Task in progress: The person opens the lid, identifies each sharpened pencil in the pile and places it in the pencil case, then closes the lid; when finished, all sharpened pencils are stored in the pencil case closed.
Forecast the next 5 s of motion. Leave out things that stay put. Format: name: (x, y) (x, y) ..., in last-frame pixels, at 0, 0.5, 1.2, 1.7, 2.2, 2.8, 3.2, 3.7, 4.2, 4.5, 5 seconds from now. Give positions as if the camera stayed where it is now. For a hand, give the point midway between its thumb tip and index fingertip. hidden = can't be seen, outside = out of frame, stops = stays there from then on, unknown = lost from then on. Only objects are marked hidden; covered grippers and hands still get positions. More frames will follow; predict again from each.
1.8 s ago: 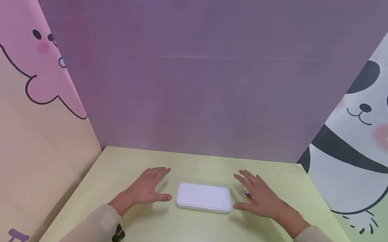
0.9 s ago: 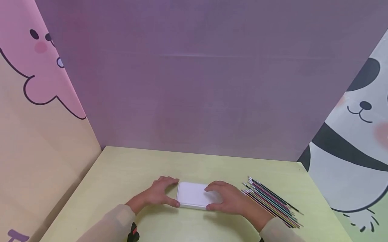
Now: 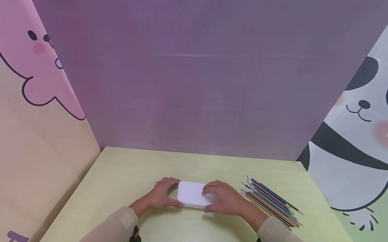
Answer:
white plastic pencil case: (203, 196) (203, 193) (203, 192) (203, 191) (202, 192) (202, 191) (202, 192) (202, 191) (202, 187) stops
right hand: (210, 199) (212, 196) (212, 194) (212, 193) (213, 192) (227, 189) (235, 189) (235, 180) (233, 169) stops

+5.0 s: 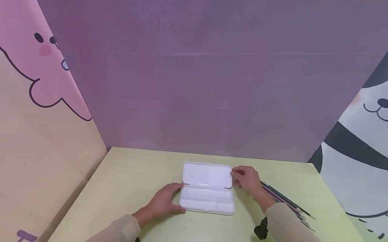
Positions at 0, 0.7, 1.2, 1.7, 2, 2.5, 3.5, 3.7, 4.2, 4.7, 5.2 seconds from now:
dark sharpened pencil: (290, 201) (290, 201) (290, 201) (290, 201) (290, 201) (290, 201) (288, 193) (281, 188) (244, 183) (214, 188) (208, 195)
right hand: (237, 170) (239, 170) (253, 172) (281, 185) (289, 190) (289, 191) (287, 188) (280, 184) (247, 180) (219, 185) (213, 192)

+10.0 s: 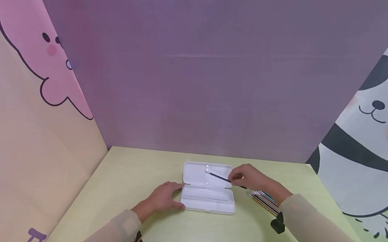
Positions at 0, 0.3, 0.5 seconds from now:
dark blue sharpened pencil: (227, 180) (213, 184) (210, 188)
right hand: (236, 180) (223, 184) (218, 187)

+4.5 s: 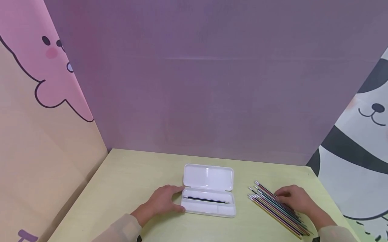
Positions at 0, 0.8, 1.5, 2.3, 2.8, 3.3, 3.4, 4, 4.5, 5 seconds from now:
black and white patterned pencil: (277, 197) (279, 198) (259, 183) (214, 186) (209, 195) (208, 198) stops
right hand: (279, 194) (281, 194) (263, 181) (222, 185) (215, 193) (216, 196) (216, 196) (217, 196) (228, 188) (259, 184)

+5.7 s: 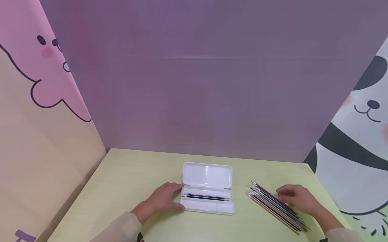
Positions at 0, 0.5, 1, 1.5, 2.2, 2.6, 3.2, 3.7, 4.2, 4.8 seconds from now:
pink patterned pencil: (275, 198) (275, 198) (275, 196) (275, 195) (246, 179) (221, 182) (210, 192) (208, 195) stops
right hand: (280, 192) (282, 194) (280, 193) (279, 192) (252, 178) (229, 181) (218, 191) (218, 192) (219, 192) (234, 184)

